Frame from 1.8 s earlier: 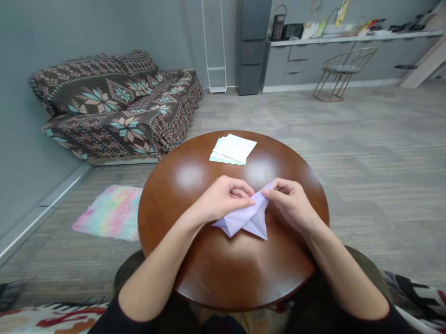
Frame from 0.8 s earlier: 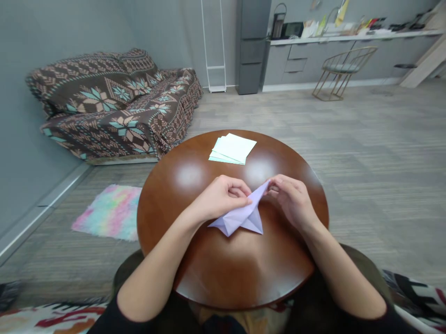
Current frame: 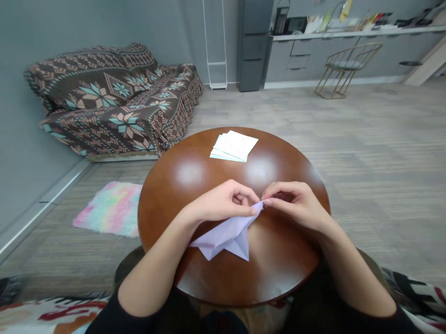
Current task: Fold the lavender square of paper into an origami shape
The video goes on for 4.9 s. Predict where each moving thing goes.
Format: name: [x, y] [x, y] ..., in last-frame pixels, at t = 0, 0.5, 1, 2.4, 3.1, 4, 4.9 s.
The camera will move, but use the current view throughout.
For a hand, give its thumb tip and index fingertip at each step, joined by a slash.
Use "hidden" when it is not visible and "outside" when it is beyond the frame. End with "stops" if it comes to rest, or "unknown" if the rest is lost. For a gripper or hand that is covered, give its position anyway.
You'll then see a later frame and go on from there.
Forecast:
lavender origami paper: [230, 233] [233, 233] [236, 228] [271, 222] [271, 225] [271, 231] [287, 238]
left hand: [262, 214]/[264, 214] [266, 215]/[266, 217] [266, 203]/[264, 205] [250, 178]/[242, 180] [265, 192]/[258, 191] [254, 184]/[250, 191] [260, 198]/[253, 205]
right hand: [264, 202]/[264, 204] [265, 207]/[268, 210] [262, 198]/[264, 201] [255, 201]/[260, 199] [263, 193]/[270, 206] [261, 204]/[269, 212] [269, 212]/[277, 219]

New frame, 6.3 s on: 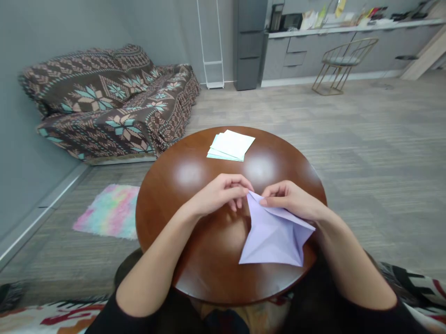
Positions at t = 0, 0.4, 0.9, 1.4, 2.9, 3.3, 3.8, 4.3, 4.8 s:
lavender origami paper: [275, 234] [275, 229] [273, 230] [261, 217] [266, 224] [270, 225] [274, 224] [272, 223] [276, 225]
left hand: [252, 196]/[254, 194] [259, 204]/[261, 193] [260, 200]/[254, 195] [258, 184]/[250, 182] [255, 181]/[250, 183] [252, 177]/[247, 177] [253, 180]/[248, 181] [253, 179]/[249, 180] [256, 184]/[253, 184]
right hand: [259, 204]/[265, 211] [260, 197]/[263, 195] [269, 197]/[262, 204] [259, 188]/[253, 193] [258, 185]/[253, 194] [263, 187]/[258, 197] [261, 186]/[256, 192] stops

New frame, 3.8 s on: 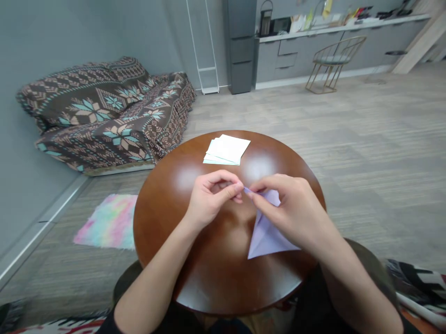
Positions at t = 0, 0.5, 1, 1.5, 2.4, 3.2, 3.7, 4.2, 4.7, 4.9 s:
lavender origami paper: [268, 232] [266, 232] [269, 233] [269, 233] [246, 226] [243, 231] [219, 224] [219, 225] [214, 230] [215, 230]
left hand: [245, 188]/[240, 189] [245, 187]/[241, 187] [248, 192]/[245, 192] [246, 189]/[242, 189] [247, 183]/[241, 186] [245, 185]/[241, 187] [243, 196]/[241, 194] stops
right hand: [254, 194]/[248, 199] [251, 192]/[246, 198] [251, 192]/[247, 200] [253, 193]/[249, 201] [249, 187]/[247, 198] [238, 194]/[246, 192] [242, 189]/[243, 189] [245, 185]/[247, 191] [242, 189]/[244, 193] [242, 188]/[244, 193]

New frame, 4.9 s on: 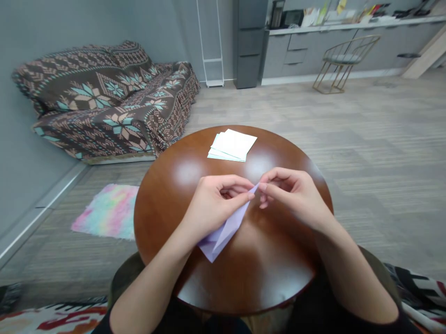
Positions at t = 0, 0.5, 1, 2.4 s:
lavender origami paper: [227, 229] [226, 233] [226, 222] [255, 219]
left hand: [255, 195]/[258, 193] [257, 197]/[257, 196] [255, 192]/[251, 193] [252, 181]/[247, 183]
right hand: [259, 186]/[260, 191] [258, 188]/[260, 193] [260, 178]/[259, 186] [250, 189]/[256, 196]

